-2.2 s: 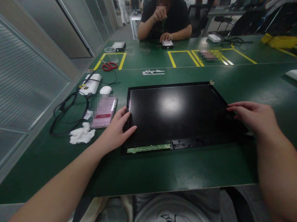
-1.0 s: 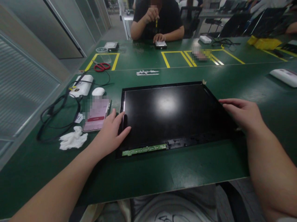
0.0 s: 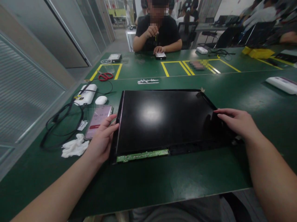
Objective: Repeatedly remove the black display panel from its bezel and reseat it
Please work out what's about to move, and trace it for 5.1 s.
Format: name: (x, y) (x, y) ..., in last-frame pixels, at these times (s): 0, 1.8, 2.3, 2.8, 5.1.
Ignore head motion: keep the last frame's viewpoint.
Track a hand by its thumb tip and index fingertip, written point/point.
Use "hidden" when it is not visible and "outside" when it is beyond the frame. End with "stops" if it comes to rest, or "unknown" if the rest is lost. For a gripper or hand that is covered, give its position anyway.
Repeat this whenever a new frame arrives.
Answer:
black display panel: (169, 118) (170, 109) (179, 113) (220, 90) (196, 108)
left hand: (122, 125)/(117, 116) (124, 130)/(123, 114) (110, 121)/(116, 112) (108, 114)/(126, 114) (115, 118)/(125, 117)
right hand: (218, 115)/(214, 113) (222, 109)/(223, 107) (243, 110)/(240, 107) (270, 107)/(271, 101) unknown

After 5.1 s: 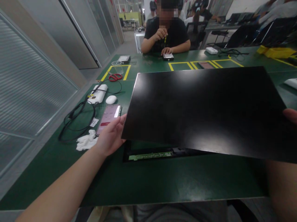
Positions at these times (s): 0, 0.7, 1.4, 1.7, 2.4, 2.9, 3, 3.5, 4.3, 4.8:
black display panel: (204, 109) (185, 115) (169, 115) (167, 116) (170, 115) (174, 113) (177, 113) (179, 113) (181, 112) (181, 112)
left hand: (124, 117)/(133, 116) (127, 130)/(127, 119) (116, 121)/(122, 107) (103, 118)/(115, 104) (122, 124)/(123, 106) (130, 127)/(125, 110) (131, 129)/(126, 112) (134, 130)/(128, 116) (136, 133)/(131, 110) (136, 133)/(131, 109)

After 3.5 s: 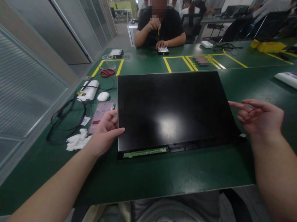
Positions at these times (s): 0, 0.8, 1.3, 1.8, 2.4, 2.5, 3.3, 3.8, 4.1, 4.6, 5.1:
left hand: (127, 128)/(121, 113) (130, 130)/(124, 107) (129, 131)/(124, 106) (129, 130)/(124, 106) (129, 130)/(124, 107) (128, 130)/(124, 108) (130, 130)/(128, 108) stops
right hand: (248, 106)/(246, 103) (249, 107)/(248, 105) (250, 107)/(249, 106) (250, 107)/(250, 106) (244, 107)/(246, 107) (244, 108)/(244, 107) (242, 108)/(243, 108) (244, 108)/(243, 107) (242, 105)/(242, 105) stops

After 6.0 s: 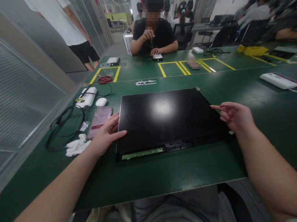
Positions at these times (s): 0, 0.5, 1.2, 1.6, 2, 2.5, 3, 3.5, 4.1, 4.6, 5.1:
right hand: (222, 105)/(224, 108) (219, 107)/(221, 108) (214, 109)/(216, 109) (213, 110)/(215, 110) (214, 109)/(215, 109) (217, 108)/(221, 110) (217, 107)/(219, 109) (216, 108)/(219, 109) (214, 108)/(219, 109) (212, 109)/(215, 110) (209, 112)/(213, 113)

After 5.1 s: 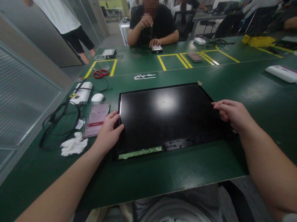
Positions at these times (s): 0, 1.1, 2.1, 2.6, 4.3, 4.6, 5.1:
right hand: (213, 108)/(216, 108) (211, 108)/(215, 108) (213, 108)/(216, 108) (213, 108)/(216, 108) (225, 102)/(223, 100) (222, 105)/(220, 103) (217, 108)/(214, 106)

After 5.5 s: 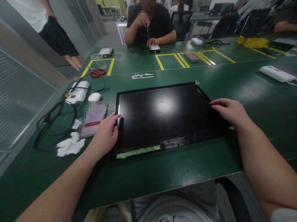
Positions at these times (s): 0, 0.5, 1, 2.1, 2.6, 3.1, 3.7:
left hand: (117, 126)/(120, 116) (118, 126)/(124, 119) (123, 131)/(124, 118) (122, 126)/(117, 114) (121, 126)/(117, 114) (116, 120)/(113, 111) (118, 122)/(112, 109)

